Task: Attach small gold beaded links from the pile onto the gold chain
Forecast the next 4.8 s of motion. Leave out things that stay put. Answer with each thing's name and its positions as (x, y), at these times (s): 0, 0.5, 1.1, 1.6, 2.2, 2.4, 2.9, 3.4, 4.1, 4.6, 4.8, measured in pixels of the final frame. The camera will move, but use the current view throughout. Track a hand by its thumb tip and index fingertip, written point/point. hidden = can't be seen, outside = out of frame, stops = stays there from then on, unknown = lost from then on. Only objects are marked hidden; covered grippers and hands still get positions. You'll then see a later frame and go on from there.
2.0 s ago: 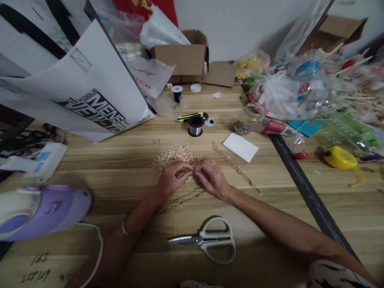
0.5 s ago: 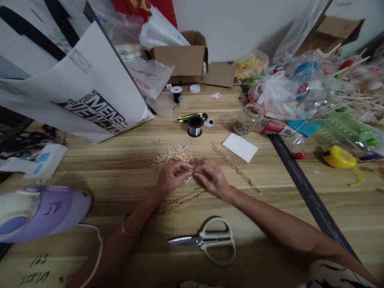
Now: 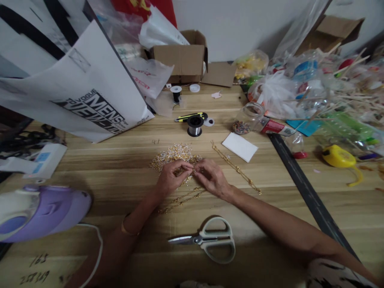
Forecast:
thin strand with gold beads: (194, 170) (192, 167) (194, 168) (193, 164) (192, 170) (192, 171) (192, 172) (192, 172) (196, 169) (204, 158) (204, 158)
left hand: (192, 171)/(193, 170) (191, 170)/(191, 165) (191, 170)/(193, 165) (190, 171)/(193, 163) (188, 170)/(191, 162) (188, 170)/(191, 162) (190, 172)/(193, 166) (181, 163)/(184, 159) (191, 159)/(194, 160) (195, 157)/(197, 160) (197, 158)/(198, 160)
right hand: (195, 174)/(195, 172) (200, 176)/(199, 168) (201, 174)/(196, 171) (194, 178)/(196, 169) (194, 176)/(195, 174) (194, 177)/(194, 174) (195, 175)/(192, 174) (197, 174)/(195, 175) (199, 172)/(198, 174) (206, 159)/(207, 162) (206, 159)/(206, 161)

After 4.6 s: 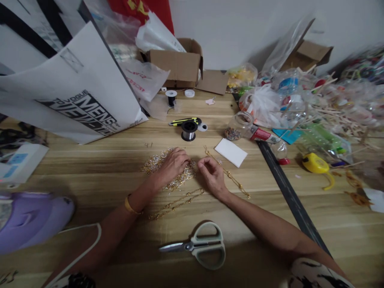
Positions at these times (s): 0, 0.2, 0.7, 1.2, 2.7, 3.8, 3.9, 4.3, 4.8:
left hand: (189, 162)/(190, 165) (190, 163)/(191, 165) (183, 162)/(184, 164) (173, 177)/(174, 179) (179, 182)/(177, 186) (172, 174)/(177, 171) (172, 173)/(177, 169) (174, 177)/(180, 174) (169, 171)/(175, 171)

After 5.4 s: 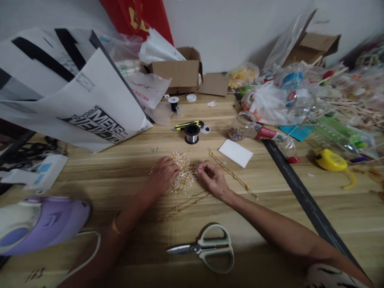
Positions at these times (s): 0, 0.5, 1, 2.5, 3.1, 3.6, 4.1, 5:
thin strand with gold beads: (197, 168) (197, 168) (196, 168) (190, 183) stops
left hand: (181, 171)/(178, 175) (180, 170)/(178, 175) (180, 170)/(178, 175) (188, 184)/(186, 182) stops
right hand: (198, 170)/(199, 173) (198, 171)/(199, 174) (198, 171)/(198, 174) (194, 185)/(192, 185) stops

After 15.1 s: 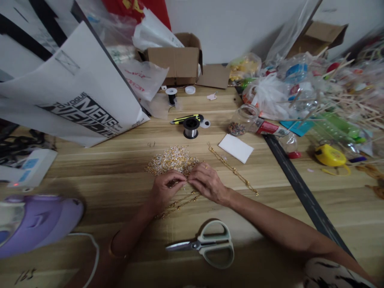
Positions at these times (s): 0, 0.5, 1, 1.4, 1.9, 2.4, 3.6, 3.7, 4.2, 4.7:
left hand: (186, 182)/(186, 182) (186, 181)/(188, 181) (184, 180)/(186, 181) (185, 180)/(186, 181) (185, 180)/(186, 182) (186, 180)/(187, 182) (176, 175)/(177, 175) (175, 176)/(179, 176) (174, 174)/(177, 173) (175, 171)/(176, 173)

